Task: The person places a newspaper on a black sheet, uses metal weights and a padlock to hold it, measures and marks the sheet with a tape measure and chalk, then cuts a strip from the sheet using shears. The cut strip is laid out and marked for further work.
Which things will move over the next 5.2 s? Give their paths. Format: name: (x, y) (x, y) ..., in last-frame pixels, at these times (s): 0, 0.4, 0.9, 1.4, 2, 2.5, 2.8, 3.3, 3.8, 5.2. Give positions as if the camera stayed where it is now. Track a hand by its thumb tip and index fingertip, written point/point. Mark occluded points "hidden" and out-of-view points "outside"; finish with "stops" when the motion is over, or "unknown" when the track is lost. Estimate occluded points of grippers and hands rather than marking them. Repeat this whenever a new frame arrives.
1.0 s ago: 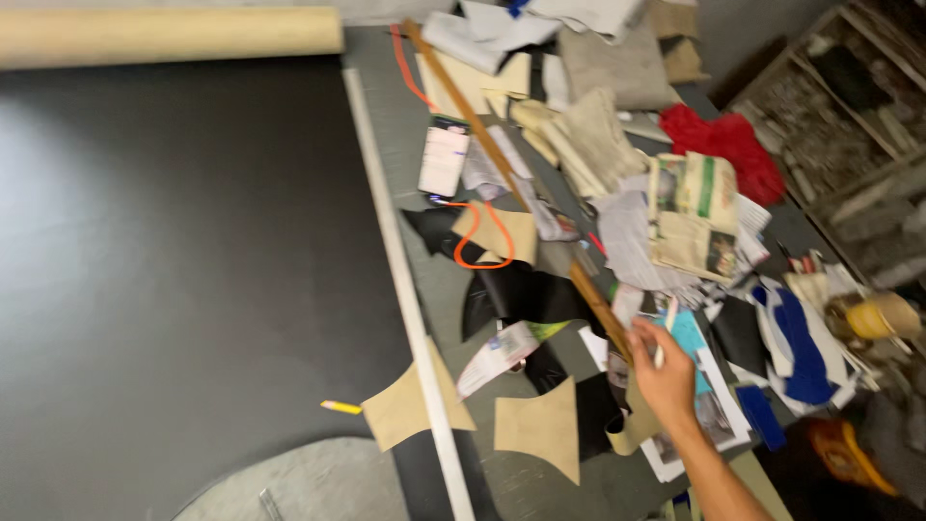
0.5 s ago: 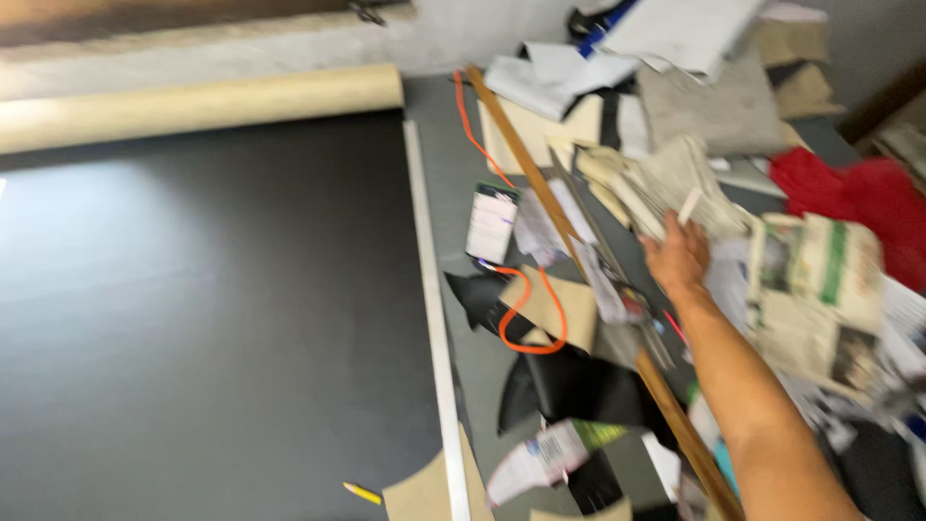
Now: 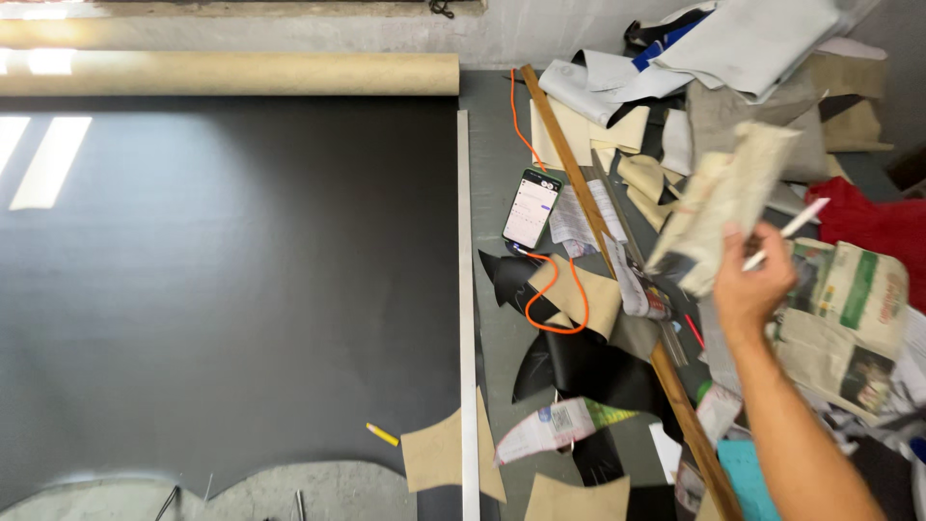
newspaper pattern sheet: (726, 205) (462, 466) outside outside outside outside outside outside outside outside
white marking pencil: (786, 233) (544, 381) outside outside (87, 386) outside outside outside outside outside
right hand: (729, 223)/(737, 226) (496, 434)/(477, 418) outside outside (56, 389)/(71, 373) outside outside outside outside outside

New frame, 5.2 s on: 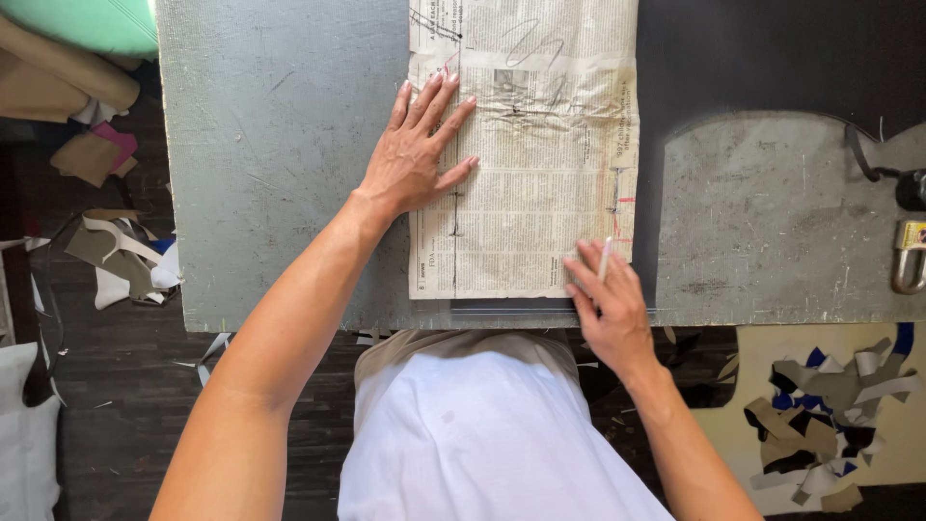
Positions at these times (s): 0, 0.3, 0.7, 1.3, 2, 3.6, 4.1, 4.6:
long metal ruler: outside outside outside outside outside outside (531, 356) (513, 354)
white marking pencil: (603, 265) (629, 252) (628, 251) (646, 250) (831, 240) outside (752, 251) (761, 270)
left hand: (480, 159)/(480, 92) (483, 155)/(483, 86) (480, 154)/(483, 85) (497, 205)/(504, 152) (403, 235)/(392, 208) (521, 265)/(479, 242) (458, 312)/(428, 276) (444, 312)/(428, 292)
right hand: (567, 286)/(565, 258) (593, 273)/(597, 243) (590, 273)/(592, 243) (601, 271)/(606, 238) (788, 247)/(790, 222) outside (719, 301)/(726, 274) (721, 306)/(726, 283)

